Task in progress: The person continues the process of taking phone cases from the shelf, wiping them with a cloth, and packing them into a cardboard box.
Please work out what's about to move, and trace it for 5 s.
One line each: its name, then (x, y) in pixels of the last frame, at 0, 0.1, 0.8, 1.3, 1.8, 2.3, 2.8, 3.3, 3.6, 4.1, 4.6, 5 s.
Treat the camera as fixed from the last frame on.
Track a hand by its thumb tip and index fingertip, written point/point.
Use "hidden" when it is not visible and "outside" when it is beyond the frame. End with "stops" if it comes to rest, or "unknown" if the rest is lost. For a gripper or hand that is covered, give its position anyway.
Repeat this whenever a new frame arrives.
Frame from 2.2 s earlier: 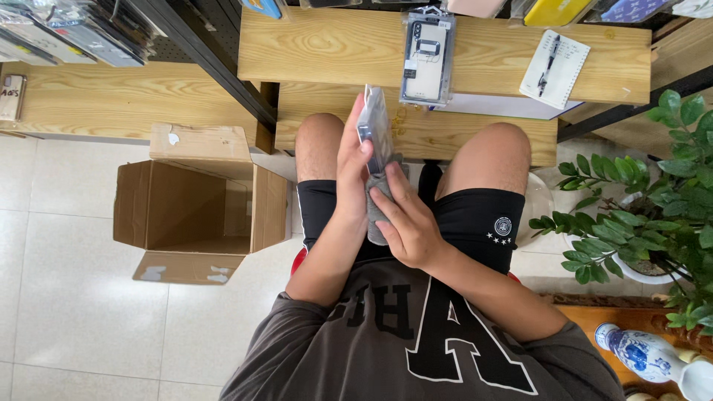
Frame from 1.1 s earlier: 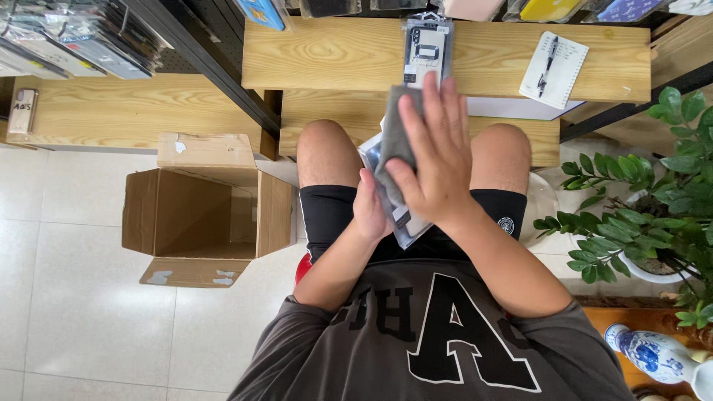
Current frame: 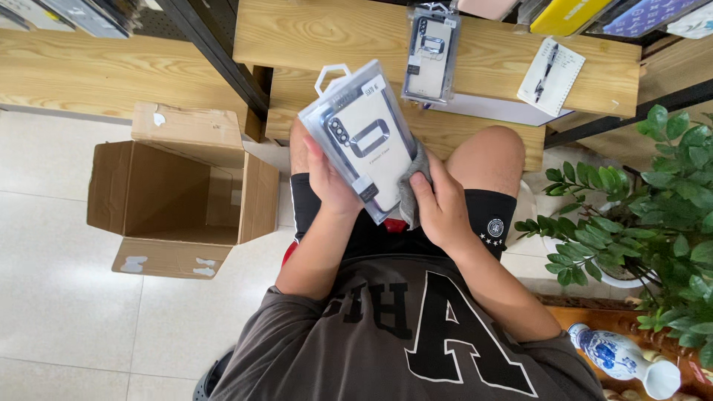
clear boxed IRIS phone case: (362, 143) (360, 138) (373, 148) (393, 158) (396, 146) (366, 138) (354, 142) (365, 152) (364, 150) (342, 155) (332, 173) (353, 166)
gray cleaning cloth: (414, 184) (415, 187) (502, 158) (484, 165) (401, 174) (401, 196) (412, 178) (420, 183) (429, 192) (388, 222) (398, 218) (429, 179)
left hand: (302, 143)/(350, 106) (293, 138)/(342, 100) (313, 132)/(367, 104) (374, 135)/(388, 91) (345, 117)/(407, 109) (310, 119)/(368, 90) (294, 134)/(334, 92) (308, 161)/(318, 105) (300, 160)/(311, 102) (303, 211)/(275, 140) (306, 243)/(267, 153) (308, 230)/(276, 143)
right hand: (417, 178)/(416, 148) (426, 177)/(415, 155) (567, 148)/(553, 106) (525, 177)/(526, 134) (366, 241)/(374, 177) (401, 240)/(383, 210) (397, 219)/(401, 183) (407, 206)/(432, 151) (445, 162)/(427, 148) (408, 197)/(392, 187) (417, 181)/(394, 175) (436, 153)/(424, 157)

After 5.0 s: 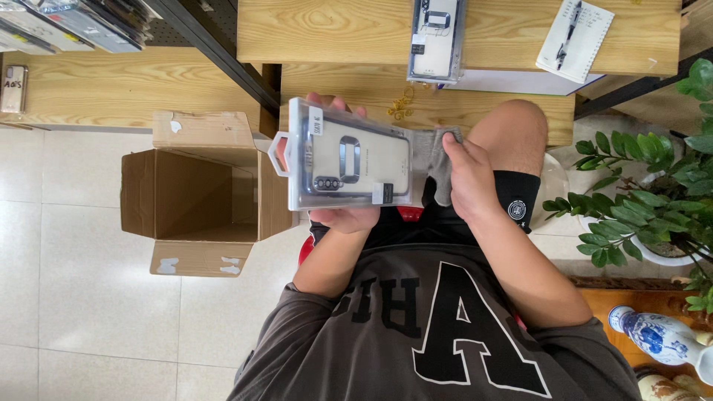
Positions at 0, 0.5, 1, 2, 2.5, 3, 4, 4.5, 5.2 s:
clear boxed IRIS phone case: (351, 158) (358, 178) (425, 177) (398, 150) (399, 143) (393, 145) (381, 145) (389, 139) (422, 178)
gray cleaning cloth: (439, 165) (418, 191) (486, 133) (464, 158) (469, 164) (512, 139) (454, 145) (460, 151) (432, 142)
left hand: (310, 227)/(274, 141) (320, 181)/(312, 127) (445, 238)/(431, 161) (447, 184)/(413, 134) (445, 161)/(408, 120) (452, 165)/(431, 117) (439, 152)/(413, 113) (442, 152)/(403, 103) (385, 146)/(428, 138)
right hand: (444, 137)/(432, 142) (435, 170)/(416, 165) (528, 167)/(517, 120) (484, 180)/(478, 139) (488, 175)/(482, 140) (562, 129)/(536, 113) (472, 171)/(461, 143) (485, 169)/(472, 143) (392, 189)/(403, 119)

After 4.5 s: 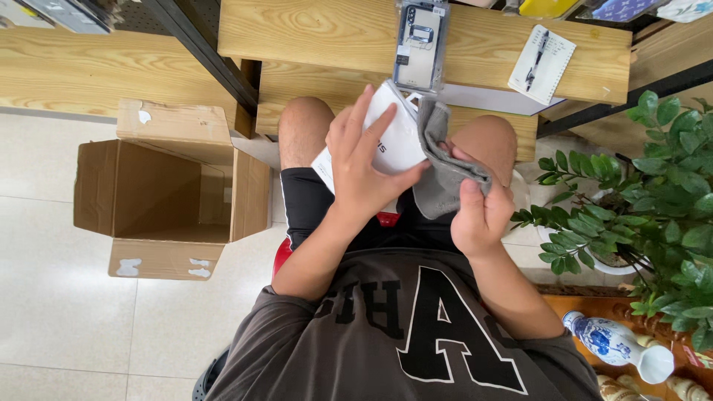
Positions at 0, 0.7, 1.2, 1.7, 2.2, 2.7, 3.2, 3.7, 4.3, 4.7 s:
clear boxed IRIS phone case: (379, 145) (406, 185) (395, 157) (349, 130) (397, 129) (385, 142) (398, 166) (384, 142) (402, 171) (381, 137)
gray cleaning cloth: (446, 162) (424, 152) (396, 198) (416, 217) (445, 185) (473, 155) (413, 144) (390, 214) (440, 126) (380, 201)
left hand: (428, 161)/(395, 112) (372, 152)/(413, 147) (347, 111)/(415, 108) (290, 104)/(357, 69) (372, 119)/(324, 80) (361, 145)/(399, 88) (392, 144)/(398, 98) (330, 110)/(403, 93) (381, 141)/(412, 125) (334, 111)/(379, 85)
right hand: (469, 179)/(456, 155) (382, 195)/(396, 127) (346, 260)/(354, 196) (414, 225)/(416, 200) (439, 167)/(434, 167) (501, 155)/(491, 138) (373, 197)/(363, 149) (375, 270)/(352, 228) (395, 179)/(404, 123) (365, 247)/(343, 214)

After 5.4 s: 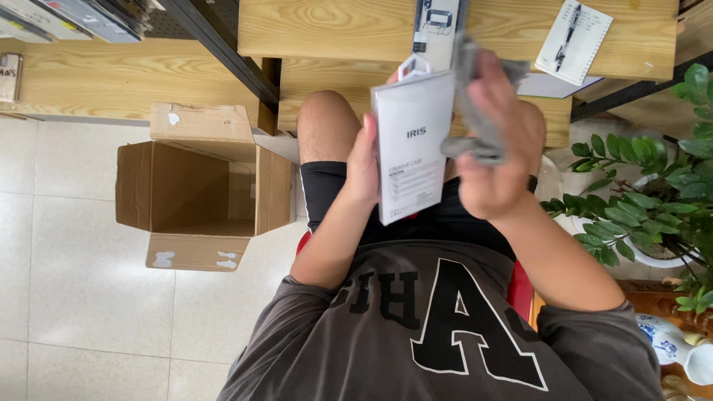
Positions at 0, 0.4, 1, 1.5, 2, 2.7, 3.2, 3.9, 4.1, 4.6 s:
clear boxed IRIS phone case: (413, 147) (399, 149) (362, 116) (361, 115) (363, 119) (373, 123) (395, 121) (444, 30) (437, 31) (408, 56)
gray cleaning cloth: (481, 102) (423, 129) (405, 189) (425, 174) (489, 124) (504, 19) stops
stack of packaged phone cases: (439, 30) (439, 30) (439, 30) (439, 30) (439, 30) (439, 30) (439, 30) (439, 30) (441, 17) (422, 35)
left hand: (364, 96)/(417, 87) (352, 106)/(405, 81) (308, 109)/(354, 63) (304, 88)/(360, 59) (311, 93)/(359, 68) (328, 88)/(372, 76) (404, 100)/(359, 85) (399, 59)/(385, 48) (410, 23)/(406, 24) (399, 57)/(386, 47)
right hand: (465, 164)/(467, 89) (411, 169)/(407, 124) (399, 222)/(388, 191) (423, 198)/(411, 172) (536, 110)/(504, 105) (510, 56)/(522, 49) (414, 161)/(416, 137) (462, 55)/(473, 38) (464, 59)/(466, 45) (435, 92)/(441, 61)

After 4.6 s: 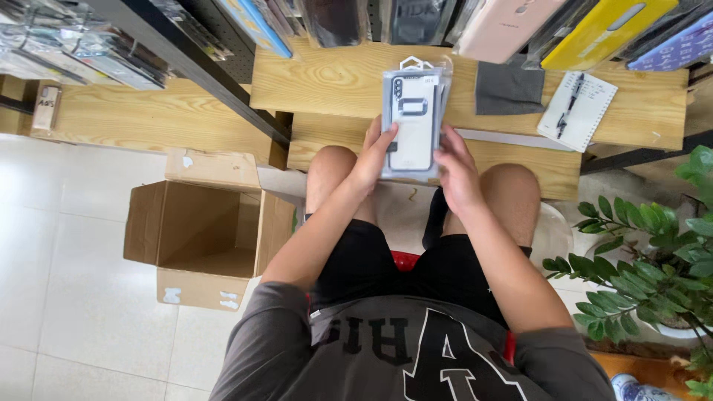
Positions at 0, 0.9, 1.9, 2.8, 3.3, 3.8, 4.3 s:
clear boxed IRIS phone case: (410, 123) (352, 217) (322, 246) (333, 242) (363, 251) (367, 271) (365, 266)
stack of packaged phone cases: (418, 118) (347, 195) (340, 223) (350, 222) (379, 237) (388, 272) (385, 267)
yellow rubber band: hidden hidden hidden hidden (420, 196) (428, 227) (435, 256)
left hand: (400, 126)/(390, 111) (325, 246)/(314, 183) (297, 228)/(322, 215) (322, 223)/(338, 230) (353, 228)/(364, 235) (355, 247)/(374, 252) (359, 244)/(369, 247)
right hand: (436, 157)/(443, 127) (367, 243)/(378, 187) (412, 154)/(414, 149) (415, 144)/(422, 129) (435, 202)/(425, 193) (436, 224)/(435, 224) (455, 245)/(456, 213)

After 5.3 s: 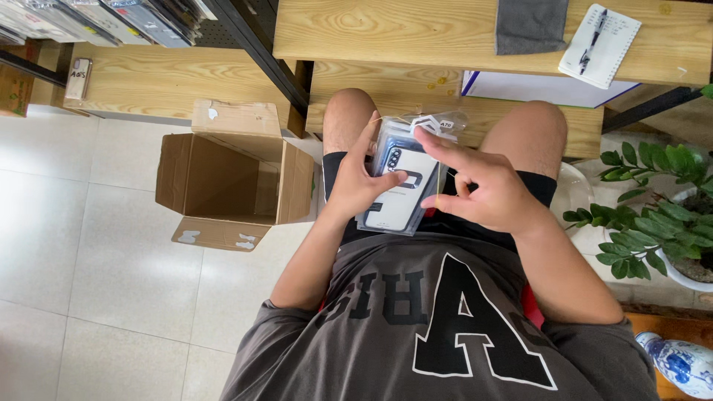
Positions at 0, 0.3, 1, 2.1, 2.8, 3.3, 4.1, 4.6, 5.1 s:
clear boxed IRIS phone case: (399, 186) (422, 176) (406, 164) (393, 160) (386, 186) (302, 207) (268, 182) (288, 189) (274, 187)
stack of packaged phone cases: (409, 173) (428, 162) (408, 148) (399, 135) (386, 167) (305, 200) (272, 178) (292, 188) (276, 185)
yellow rubber band: (439, 178) (383, 168) (421, 156) hidden hidden hidden hidden hidden hidden
left hand: (406, 180)/(376, 115) (422, 175)/(395, 114) (403, 154)/(379, 114) (387, 164)/(367, 130) (383, 208)/(350, 157) (309, 199)/(300, 197) (272, 174)/(255, 169) (287, 186)/(281, 176) (313, 185)/(301, 180)
right hand: (428, 208)/(427, 150) (399, 222)/(379, 212) (439, 170)/(459, 133) (408, 180)/(430, 131) (405, 224)/(409, 164) (447, 151)/(454, 127) (390, 165)/(383, 145) (390, 180)/(392, 156) (391, 184)/(390, 162)

